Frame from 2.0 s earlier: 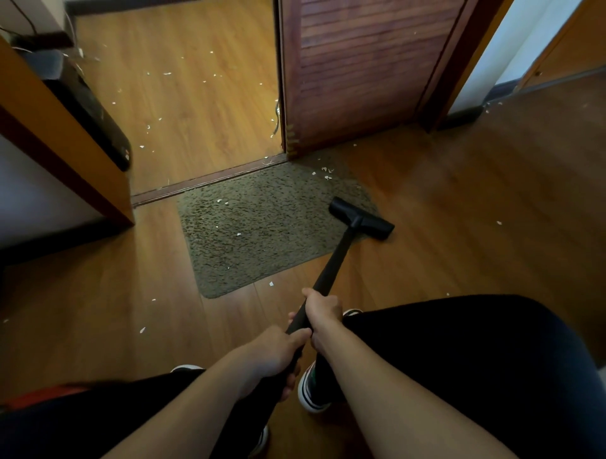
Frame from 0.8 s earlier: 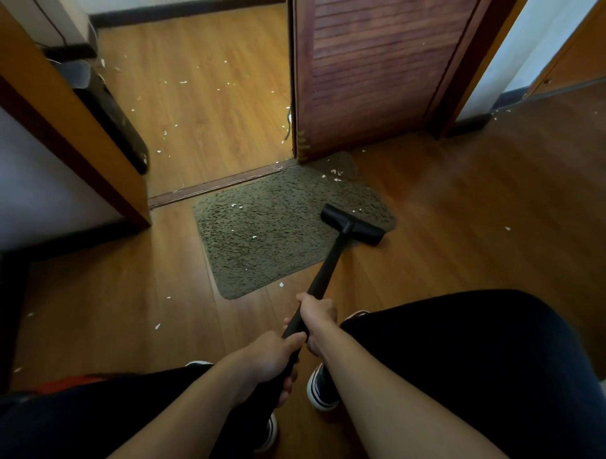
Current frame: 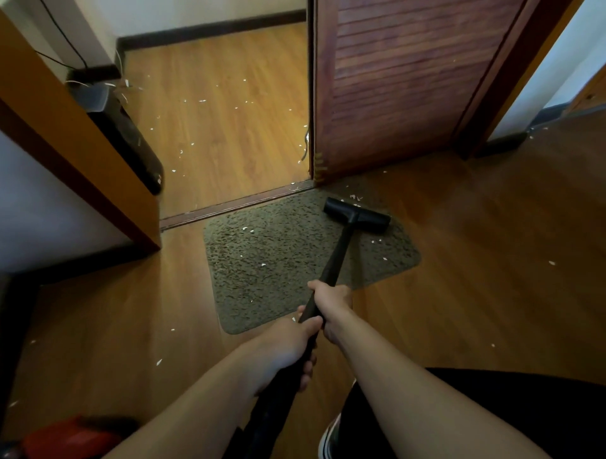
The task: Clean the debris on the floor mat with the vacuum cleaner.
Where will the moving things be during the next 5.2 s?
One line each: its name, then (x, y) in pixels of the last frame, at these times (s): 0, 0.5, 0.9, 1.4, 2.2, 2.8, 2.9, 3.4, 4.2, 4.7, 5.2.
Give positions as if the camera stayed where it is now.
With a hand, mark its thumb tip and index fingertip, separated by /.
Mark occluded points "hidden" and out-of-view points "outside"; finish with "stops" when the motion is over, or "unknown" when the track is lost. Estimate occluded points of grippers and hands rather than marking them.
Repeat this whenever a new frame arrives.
black vacuum wand with floor nozzle: (329, 276) (329, 238) (317, 235) (297, 232) (315, 214) (334, 200) (331, 201) (293, 230) (330, 195) (333, 192) (305, 233)
left hand: (319, 319)/(319, 344) (325, 263)/(321, 286) (304, 262)/(305, 277) (283, 263)/(285, 275) (302, 240)/(300, 250) (324, 219)/(325, 236) (321, 223)/(322, 240) (276, 262)/(275, 275) (316, 213)/(318, 230) (322, 207)/(323, 220) (280, 262)/(280, 282)
right hand: (310, 287)/(320, 294) (313, 245)/(320, 252) (301, 244)/(306, 252) (282, 248)/(287, 259) (301, 230)/(304, 242) (321, 210)/(323, 220) (317, 212)/(319, 223) (278, 245)/(281, 254) (316, 208)/(318, 220) (320, 204)/(324, 216) (288, 247)/(292, 261)

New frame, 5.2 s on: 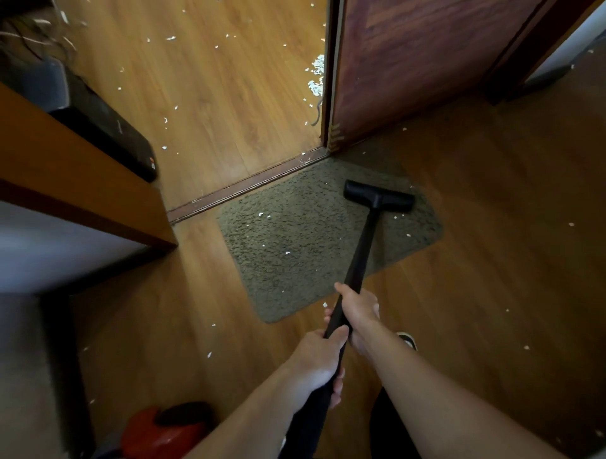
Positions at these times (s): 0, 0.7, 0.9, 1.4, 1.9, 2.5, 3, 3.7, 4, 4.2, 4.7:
black vacuum wand with floor nozzle: (355, 274) (378, 303) (394, 286) (394, 292) (369, 313) (401, 258) (386, 299) (372, 333) (390, 309) (395, 303) (360, 340)
left hand: (343, 327)/(342, 341) (362, 358)/(362, 375) (378, 335)/(376, 348) (378, 344)/(377, 360) (353, 372)/(352, 393) (394, 298)/(393, 321) (366, 354)/(359, 374) (353, 394)/(348, 413) (374, 358)/(371, 380) (379, 353)/(377, 372) (339, 416)/(335, 441)
right hand: (336, 286)/(339, 294) (359, 310)/(358, 317) (373, 292)/(371, 302) (373, 299)/(371, 308) (348, 319)/(351, 325) (381, 262)/(381, 272) (361, 306)/(363, 314) (350, 335)/(349, 343) (367, 311)/(365, 319) (373, 307)/(372, 315) (337, 354)/(339, 357)

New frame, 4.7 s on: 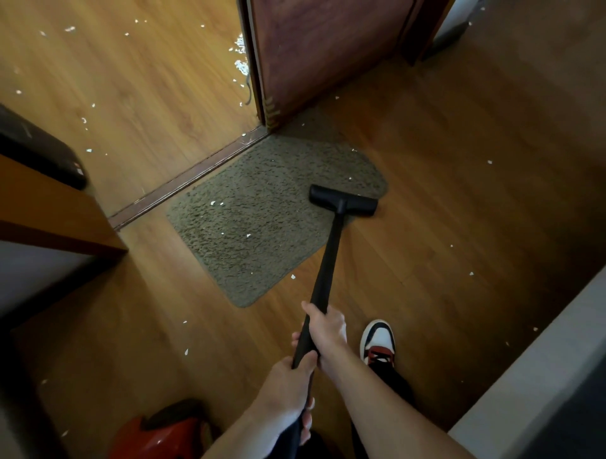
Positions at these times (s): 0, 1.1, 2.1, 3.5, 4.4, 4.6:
black vacuum wand with floor nozzle: (322, 286) (364, 249) (356, 250) (342, 255) (362, 221) (362, 218)
left hand: (313, 353)/(314, 376) (361, 295)/(360, 317) (351, 293)/(351, 317) (340, 300)/(343, 331) (363, 260)/(363, 284) (359, 253)/(360, 278)
right hand: (304, 304)/(307, 308) (350, 259)/(350, 272) (341, 257)/(339, 271) (326, 264)/(325, 278) (346, 231)/(346, 244) (345, 225)/(345, 238)

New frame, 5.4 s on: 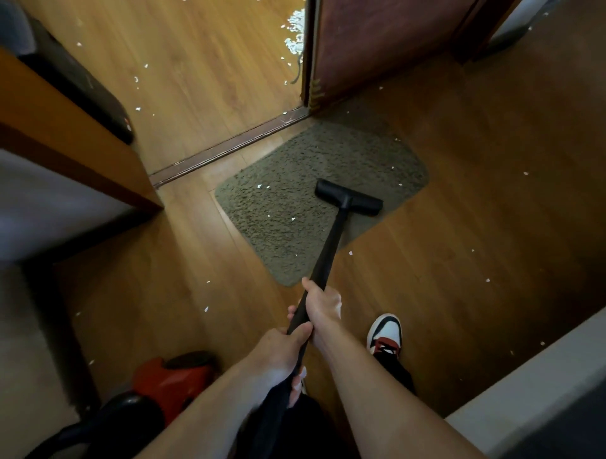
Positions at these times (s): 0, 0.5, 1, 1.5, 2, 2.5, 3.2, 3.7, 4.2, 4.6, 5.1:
black vacuum wand with floor nozzle: (321, 271) (279, 307) (279, 317) (271, 281) (260, 287) (256, 280) (236, 300) (235, 281) (251, 274) (289, 297) (298, 327)
left hand: (310, 326)/(307, 350) (283, 395)/(294, 406) (282, 400)/(286, 400) (280, 334)/(288, 344) (268, 353)/(276, 356) (262, 340)/(273, 348) (243, 370)/(247, 376) (245, 334)/(250, 342) (262, 331)/(267, 338) (312, 362)/(317, 370) (323, 410)/(322, 408)
right hand: (305, 282)/(304, 291) (267, 335)/(271, 339) (269, 354)/(273, 359) (262, 299)/(266, 301) (253, 315)/(258, 316) (248, 303)/(254, 305) (231, 325)/(236, 325) (229, 292)/(234, 294) (244, 290)/(251, 292) (284, 321)/(290, 318) (294, 364)/(297, 360)

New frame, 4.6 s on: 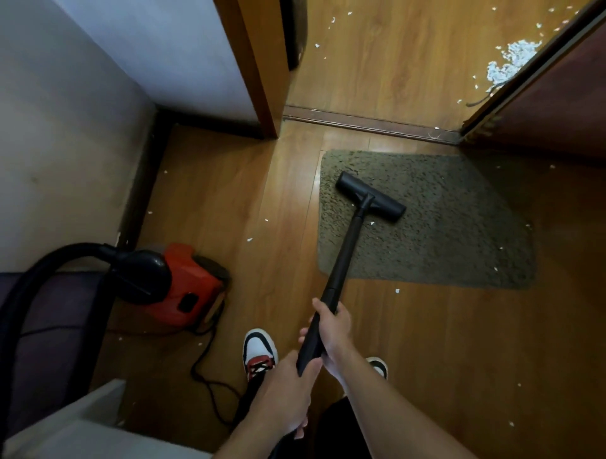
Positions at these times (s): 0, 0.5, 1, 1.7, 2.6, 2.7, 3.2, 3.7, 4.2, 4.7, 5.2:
black vacuum wand with floor nozzle: (334, 285) (324, 315) (337, 301) (293, 324) (295, 285) (284, 289) (272, 282) (315, 282) (338, 293) (319, 278) (342, 245)
left hand: (317, 353)/(316, 363) (298, 398)/(296, 396) (314, 364)/(308, 373) (248, 402)/(245, 415) (270, 341)/(266, 353) (254, 348)/(250, 358) (244, 341)/(243, 354) (293, 335)/(285, 346) (308, 353)/(299, 364) (289, 336)/(280, 344) (319, 294)/(311, 301)
right hand: (315, 300)/(318, 302) (296, 340)/(299, 339) (318, 306)/(318, 309) (266, 340)/(269, 340) (281, 287)/(285, 289) (267, 294)/(271, 295) (255, 286)/(260, 288) (299, 282)/(300, 285) (315, 300)/(316, 303) (296, 284)/(301, 289) (318, 253)/(322, 261)

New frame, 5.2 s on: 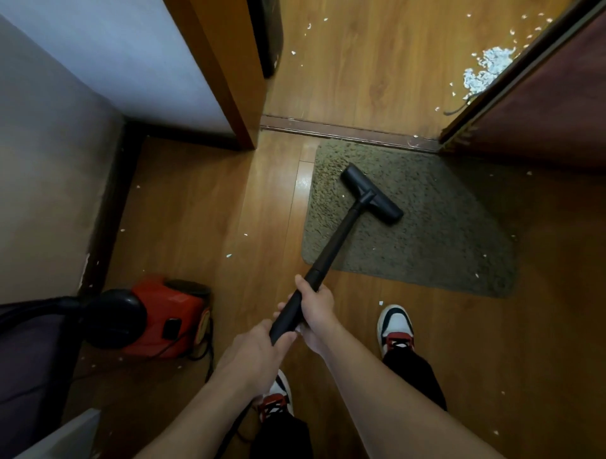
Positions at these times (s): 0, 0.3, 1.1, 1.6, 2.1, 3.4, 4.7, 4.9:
black vacuum wand with floor nozzle: (318, 271) (379, 244) (450, 306) (461, 341) (496, 332) (493, 337) (526, 303) (532, 292)
left hand: (292, 329)/(285, 334) (362, 295)/(350, 300) (423, 353)/(405, 362) (428, 388)/(407, 395) (472, 372)/(452, 384) (469, 381)/(449, 395) (515, 342)/(500, 356) (520, 327)/(497, 343)
right hand: (294, 279)/(299, 285) (354, 252)/(354, 260) (416, 306)/(409, 314) (426, 336)/(420, 342) (463, 323)/(455, 330) (459, 325)/(451, 332) (498, 293)/(490, 301) (504, 283)/(498, 293)

